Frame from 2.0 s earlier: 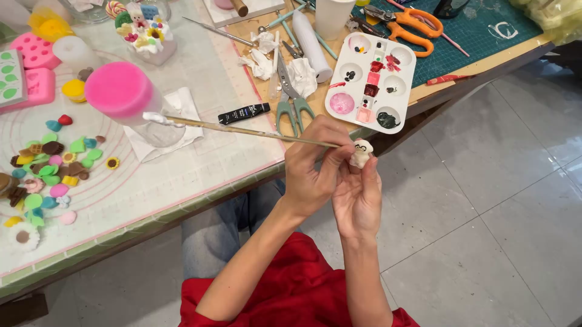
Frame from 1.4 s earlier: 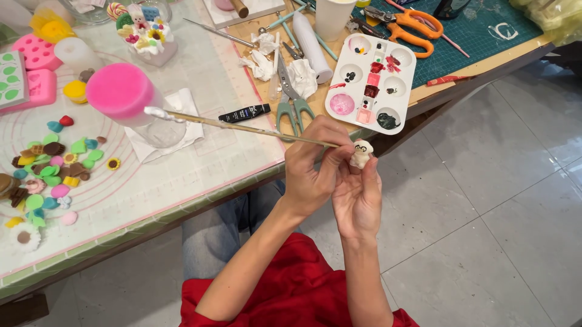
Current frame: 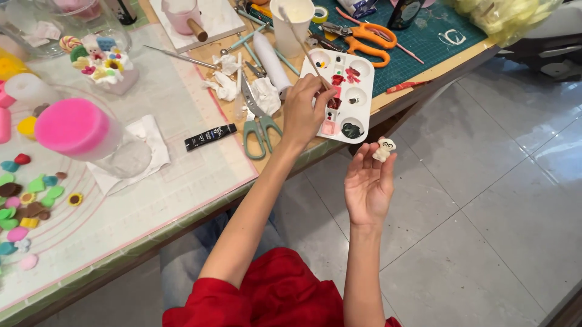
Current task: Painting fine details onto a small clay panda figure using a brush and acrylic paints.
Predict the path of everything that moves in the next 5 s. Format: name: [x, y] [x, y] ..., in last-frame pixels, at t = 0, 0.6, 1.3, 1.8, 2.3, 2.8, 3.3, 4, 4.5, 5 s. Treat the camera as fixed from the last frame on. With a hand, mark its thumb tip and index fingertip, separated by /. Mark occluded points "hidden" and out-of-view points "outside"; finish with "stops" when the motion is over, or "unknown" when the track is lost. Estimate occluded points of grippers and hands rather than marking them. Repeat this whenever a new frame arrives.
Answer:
small white clay panda figure: [384, 149] [380, 147] [367, 157] [360, 156] stops
long thin wooden painting stick with white tip: [305, 51] [321, 58] [253, 180] stops
left hand: [333, 91]/[330, 92] [333, 100]/[329, 96] [328, 158]/[330, 156] [342, 162]/[337, 159] stops
right hand: [395, 157]/[384, 143] [392, 155]/[380, 143] [375, 168]/[370, 146] [367, 167]/[359, 148] [368, 169]/[361, 146] [368, 168]/[359, 148] [367, 167]/[360, 147] [367, 168]/[360, 147] [368, 168]/[358, 148] [368, 167]/[354, 150]

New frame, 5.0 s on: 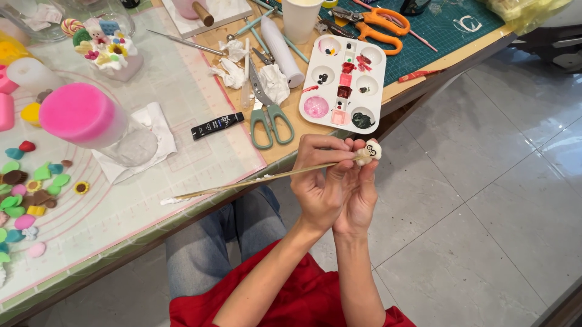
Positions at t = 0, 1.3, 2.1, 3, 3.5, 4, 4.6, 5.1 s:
small white clay panda figure: [368, 153] [368, 151] [367, 151] [367, 152] [340, 160] [292, 165] [317, 156] [323, 159]
long thin wooden painting stick with white tip: [262, 179] [261, 176] [261, 176] [259, 178] [139, 153] [113, 115] [238, 86] [291, 52]
left hand: [353, 158]/[348, 156] [353, 156]/[350, 155] [352, 155]/[348, 154] [348, 158]/[346, 155] [218, 131]/[224, 130] [201, 137]/[202, 141] [251, 94]/[251, 94] [286, 93]/[280, 92]
right hand: [377, 164]/[362, 145] [377, 164]/[361, 145] [376, 164]/[360, 145] [378, 164]/[361, 147] [357, 164]/[334, 147] [307, 166]/[284, 157] [330, 161]/[312, 150] [336, 164]/[316, 151]

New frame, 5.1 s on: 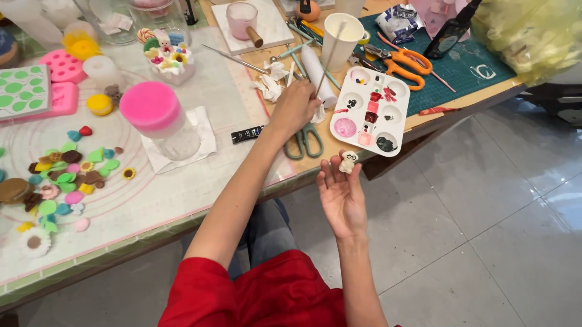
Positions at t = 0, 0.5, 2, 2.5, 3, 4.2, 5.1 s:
small white clay panda figure: [348, 162] [353, 161] [356, 162] [338, 166] [262, 147] [326, 142] [340, 148]
long thin wooden painting stick with white tip: [327, 65] [323, 59] [295, 58] [307, 55] [234, 98] [211, 136] [194, 127]
left hand: [318, 101]/[313, 99] [316, 100]/[311, 100] [311, 89]/[307, 89] [316, 101]/[309, 96] [254, 146]/[251, 141] [244, 149]/[247, 146] [235, 144]/[238, 137]
right hand: [360, 167]/[343, 154] [365, 167]/[348, 154] [368, 168]/[350, 156] [350, 170]/[333, 161] [276, 146]/[254, 142] [340, 145]/[320, 139] [351, 153]/[337, 148]

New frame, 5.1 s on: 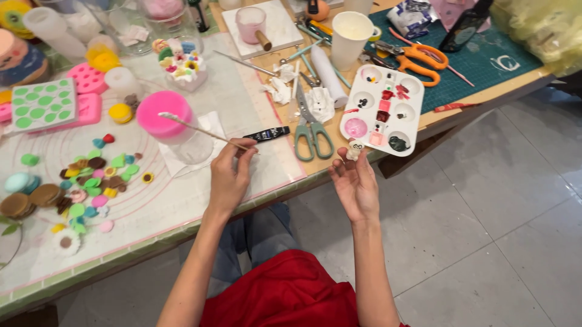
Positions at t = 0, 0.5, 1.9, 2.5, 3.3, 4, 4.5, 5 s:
small white clay panda figure: [355, 150] [339, 152] [372, 152] [368, 152] [367, 149] [307, 146] [283, 150] [256, 83]
long thin wooden painting stick with white tip: [209, 134] [213, 131] [213, 108] [208, 96] [262, 86] [249, 104] stops
left hand: [249, 149]/[252, 142] [251, 150]/[253, 144] [248, 148]/[247, 135] [257, 117]/[264, 121] [265, 123]/[253, 131] [295, 163]/[289, 124] [274, 163]/[273, 139] [253, 96]/[248, 78]
right hand: [366, 154]/[351, 149] [349, 156]/[336, 145] [382, 158]/[370, 145] [378, 157]/[365, 143] [377, 152]/[361, 139] [318, 147]/[297, 145] [297, 148]/[278, 143] [328, 147]/[311, 136]

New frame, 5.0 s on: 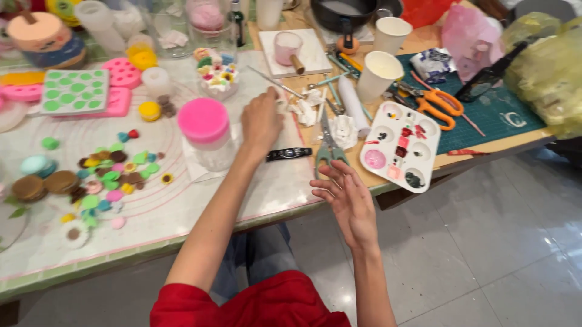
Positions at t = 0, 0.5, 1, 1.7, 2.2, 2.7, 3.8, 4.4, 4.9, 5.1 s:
small white clay panda figure: [281, 103] [267, 108] stops
left hand: [276, 115]/[275, 97] [265, 110]/[266, 99] [270, 121]/[273, 94] [259, 164]/[261, 155] [259, 165]/[262, 154] [275, 178]/[281, 165] [269, 175]/[275, 166] stops
right hand: [349, 176]/[332, 162] [390, 164]/[371, 153] [389, 158]/[378, 155] [384, 95]/[419, 45] [404, 76]/[401, 70] [388, 78]/[387, 72] [444, 55]/[441, 50] [410, 82]/[412, 71] [379, 79]/[379, 74] [375, 81]/[374, 74]

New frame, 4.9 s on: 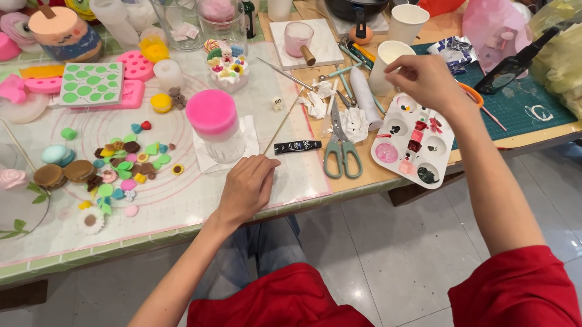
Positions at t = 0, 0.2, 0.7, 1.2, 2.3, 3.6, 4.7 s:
left hand: [270, 173]/[275, 165] [270, 173]/[274, 164] [268, 169]/[273, 160] [270, 167]/[275, 156] [290, 92]/[308, 90] [350, 108]/[370, 107] outside
right hand: [390, 75]/[391, 70] [386, 78]/[385, 70] [424, 74]/[419, 60] [399, 70]/[394, 65] [326, 180]/[322, 140] [358, 156]/[344, 137] [522, 5]/[445, 19]

